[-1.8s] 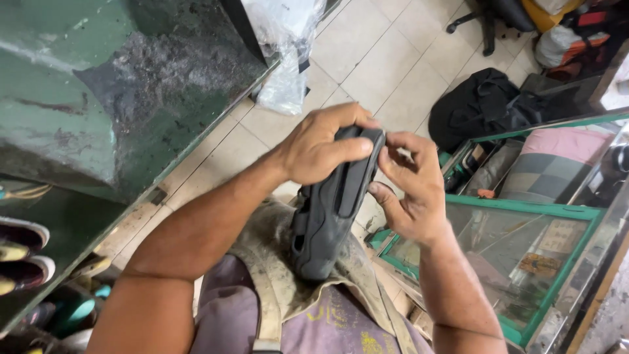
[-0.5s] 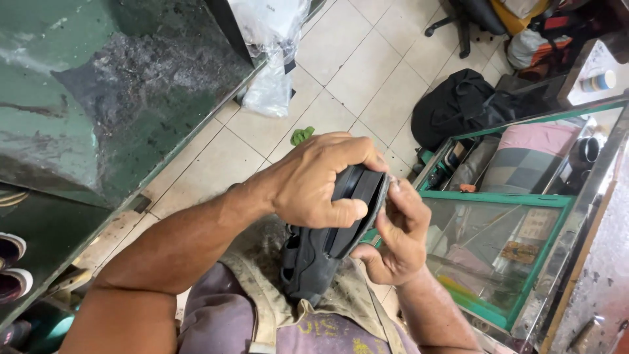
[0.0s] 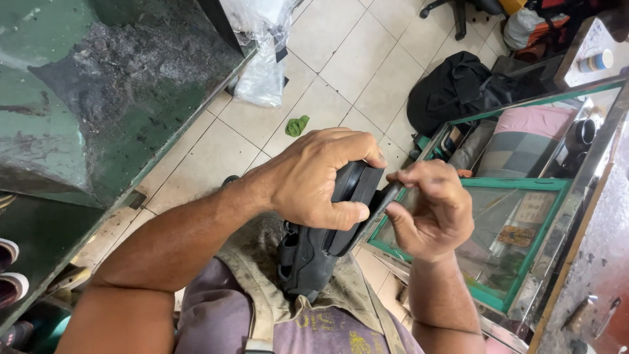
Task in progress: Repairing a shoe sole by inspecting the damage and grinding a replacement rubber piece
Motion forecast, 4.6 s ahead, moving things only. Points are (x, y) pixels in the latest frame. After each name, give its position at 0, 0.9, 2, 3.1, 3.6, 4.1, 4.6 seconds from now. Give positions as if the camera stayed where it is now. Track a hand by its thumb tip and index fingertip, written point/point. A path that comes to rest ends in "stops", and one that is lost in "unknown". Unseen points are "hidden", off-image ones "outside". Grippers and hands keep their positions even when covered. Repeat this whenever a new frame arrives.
black sandal with a loose sole: (322, 236) (330, 217) (314, 191) (291, 178) (281, 173) (331, 177) (349, 190)
left hand: (363, 208)/(378, 166) (366, 198)/(411, 144) (344, 143)/(336, 122) (322, 128)/(317, 108) (313, 124)/(312, 111) (373, 152)/(373, 120) (382, 174)/(386, 131)
right hand: (382, 206)/(426, 186) (384, 190)/(376, 180) (340, 191)/(340, 184) (321, 174)/(327, 157) (309, 180)/(296, 167) (358, 182)/(378, 166) (368, 185)/(381, 166)

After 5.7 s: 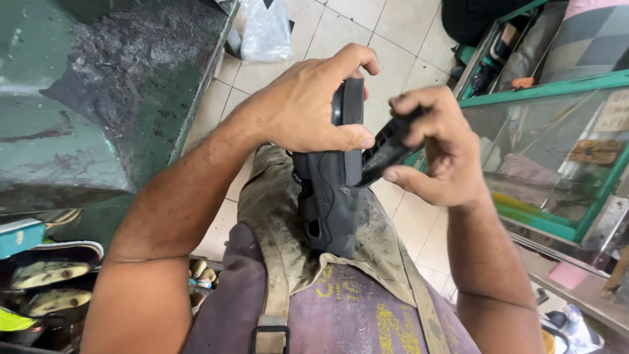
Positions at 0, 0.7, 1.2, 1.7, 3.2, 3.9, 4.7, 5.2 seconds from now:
black sandal with a loose sole: (332, 172) (336, 168) (343, 175) (347, 173) (362, 186) (340, 167) (352, 170) (346, 170)
left hand: (363, 143)/(371, 74) (340, 122)/(352, 83) (348, 146)/(364, 95) (313, 145)/(338, 82) (351, 172)/(381, 102) (367, 129)/(379, 72) (393, 133)/(395, 72) (378, 141)/(388, 81)
right hand: (388, 171)/(408, 146) (381, 196)/(386, 197) (395, 206)/(401, 210) (377, 219)/(392, 227) (377, 142)/(387, 113) (379, 165)/(410, 99) (378, 172)/(397, 138) (404, 190)/(399, 157)

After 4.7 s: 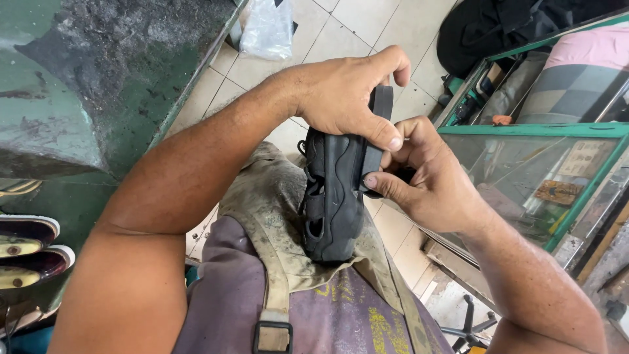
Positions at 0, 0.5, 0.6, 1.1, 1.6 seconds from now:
left hand: (390, 145)/(398, 87) (375, 151)/(390, 95) (375, 151)/(390, 95) (373, 161)/(403, 96) (380, 175)/(406, 91)
right hand: (369, 180)/(392, 151) (391, 201)/(391, 169) (392, 182)/(404, 171) (382, 168)/(394, 154) (381, 166)/(397, 127)

